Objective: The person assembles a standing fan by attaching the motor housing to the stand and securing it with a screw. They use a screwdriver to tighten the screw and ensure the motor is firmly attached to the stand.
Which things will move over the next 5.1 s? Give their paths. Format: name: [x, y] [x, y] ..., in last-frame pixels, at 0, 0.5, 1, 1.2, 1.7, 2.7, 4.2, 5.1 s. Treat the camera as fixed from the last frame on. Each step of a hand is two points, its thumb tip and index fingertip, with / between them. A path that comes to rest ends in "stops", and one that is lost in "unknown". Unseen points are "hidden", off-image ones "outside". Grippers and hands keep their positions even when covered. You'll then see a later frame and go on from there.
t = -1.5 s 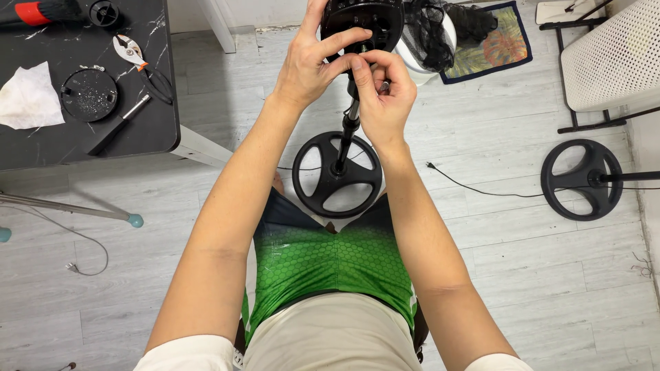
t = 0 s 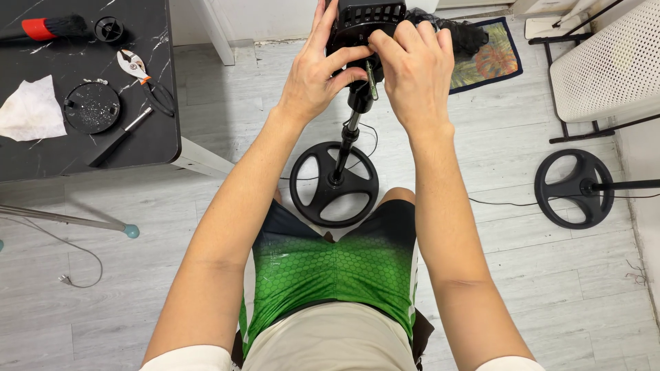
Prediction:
left hand: [369, 79]/[367, 54] [367, 78]/[366, 52] [367, 83]/[366, 58] [367, 84]/[366, 61] [363, 84]/[362, 58] [364, 87]/[358, 58] [364, 92]/[365, 61] [366, 93]/[367, 61]
right hand: [380, 45]/[375, 41] [368, 37]/[378, 37] [374, 48]/[366, 40] [383, 50]/[373, 40] [377, 56]/[361, 42] [373, 62]/[371, 48] [377, 73]/[383, 58] [381, 70]/[381, 55]

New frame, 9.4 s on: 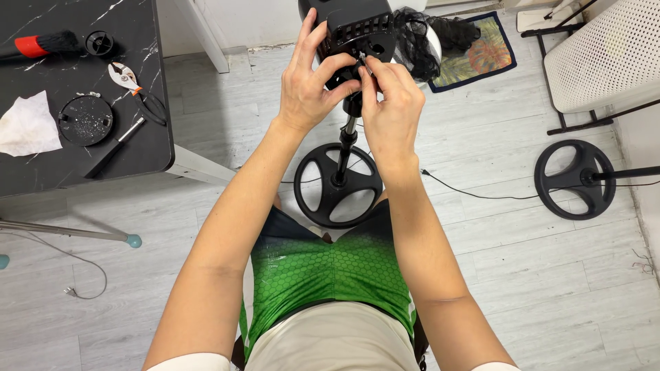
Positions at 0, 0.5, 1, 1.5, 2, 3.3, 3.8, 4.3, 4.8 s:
black standing fan with bare motor housing: [352, 25] [354, 26] [359, 27] [356, 26] [353, 26] [358, 29] [362, 28] stops
left hand: [364, 82]/[352, 62] [358, 80]/[347, 59] [350, 27]/[338, 2] [344, 65]/outside [363, 84]/outside [365, 94]/[337, 22] [366, 89]/[341, 20] [369, 87]/[346, 26] [372, 78]/[344, 26]
right hand: [363, 70]/[367, 57] [362, 66]/[369, 60] [355, 63]/[363, 63] [356, 63]/[363, 63] [351, 61]/[357, 61] [357, 59]/[364, 62] [361, 57]/[371, 52] [364, 51]/[374, 52] [370, 61]/[376, 46]

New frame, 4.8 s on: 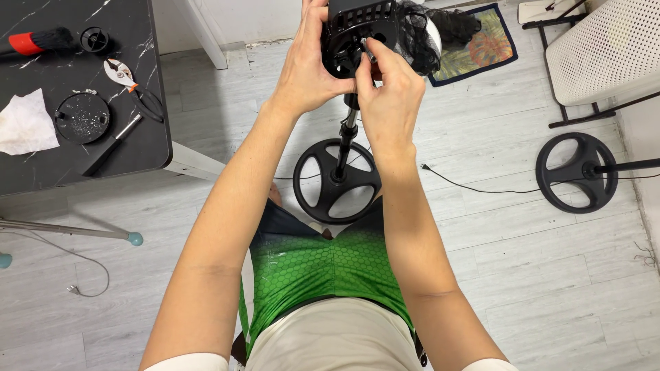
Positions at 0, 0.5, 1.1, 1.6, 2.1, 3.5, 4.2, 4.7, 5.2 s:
black standing fan with bare motor housing: [360, 22] [361, 22] [365, 23] [363, 23] [366, 27] [356, 37] [373, 34] stops
silver screwdriver bit with socket: [369, 53] [371, 54] [374, 56] [380, 54] [385, 51] [377, 72] stops
small silver screw: [364, 41] [367, 42] [370, 43] [367, 42] [361, 58] [361, 58] [377, 57] stops
left hand: [368, 72]/[339, 19] [368, 74]/[339, 21] [373, 72]/[343, 23] [372, 72]/[341, 23] [374, 100]/[344, 28] [357, 115]/[338, 23] [377, 91]/[351, 26] stops
right hand: [366, 55]/[371, 38] [363, 46]/[374, 50] [363, 55]/[374, 39] [369, 51]/[379, 56] [402, 44]/[390, 72] [377, 82]/[383, 69] [378, 80]/[388, 70] stops

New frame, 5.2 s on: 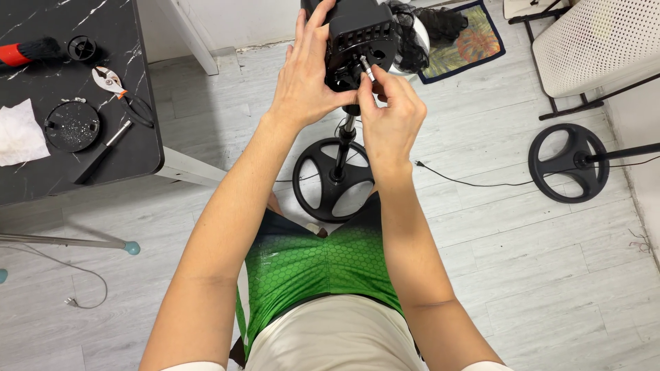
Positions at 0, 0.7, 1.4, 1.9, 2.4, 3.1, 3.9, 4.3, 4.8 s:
black standing fan with bare motor housing: [358, 34] [360, 34] [332, 50] [324, 71] stops
black-handled screwdriver: [103, 153] [103, 153] [103, 153] [103, 153] [103, 153] [128, 129] [158, 121] [175, 121] [209, 94]
silver screwdriver bit with socket: [367, 69] [368, 64] [304, 82] [247, 97] [174, 90] [170, 92] [180, 84] [200, 84] [202, 59]
small silver screw: [363, 58] [365, 57] [331, 81] hidden hidden hidden hidden hidden hidden
left hand: [364, 89]/[338, 25] [368, 98]/[337, 29] [337, 115]/[321, 39] [281, 118]/[284, 43] [151, 112]/[145, 80] [130, 128]/[123, 126] [162, 118]/[172, 117] [171, 113]/[164, 116] [212, 104]/[210, 71]
right hand: [365, 76]/[373, 65] [383, 46]/[375, 93] [376, 81]/[378, 77] [248, 104]/[242, 84] [167, 96]/[162, 87] [169, 94]/[169, 86] [179, 88]/[176, 81] [195, 88]/[190, 82] [210, 101]/[207, 93]

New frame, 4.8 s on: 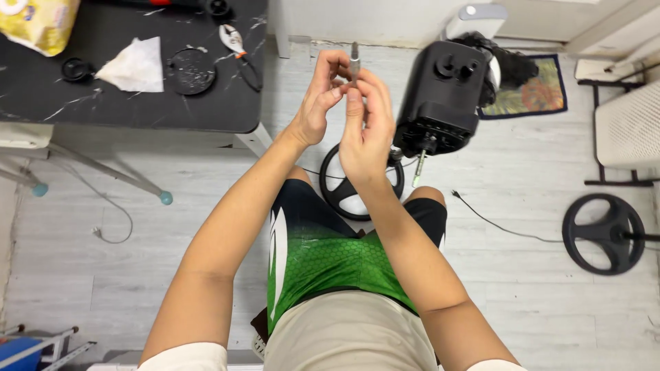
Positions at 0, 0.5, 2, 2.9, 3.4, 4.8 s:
black standing fan with bare motor housing: [443, 98] [447, 102] [470, 56] [467, 50] [464, 52] [462, 80]
black-handled screwdriver: [354, 88] [502, 118] [534, 115] [544, 101] [544, 104] [459, 117]
silver screwdriver bit with socket: [355, 56] [505, 76] [506, 76] [511, 67] [513, 67] [435, 74]
left hand: [342, 96]/[347, 67] [429, 180]/[467, 100] [480, 99]/[481, 24] [476, 95]/[477, 16] [472, 93]/[471, 20] [454, 129]/[480, 78]
right hand: [357, 93]/[349, 85] [495, 127]/[474, 125] [521, 122]/[532, 110] [529, 115]/[548, 103] [527, 118]/[546, 113] [448, 127]/[455, 138]

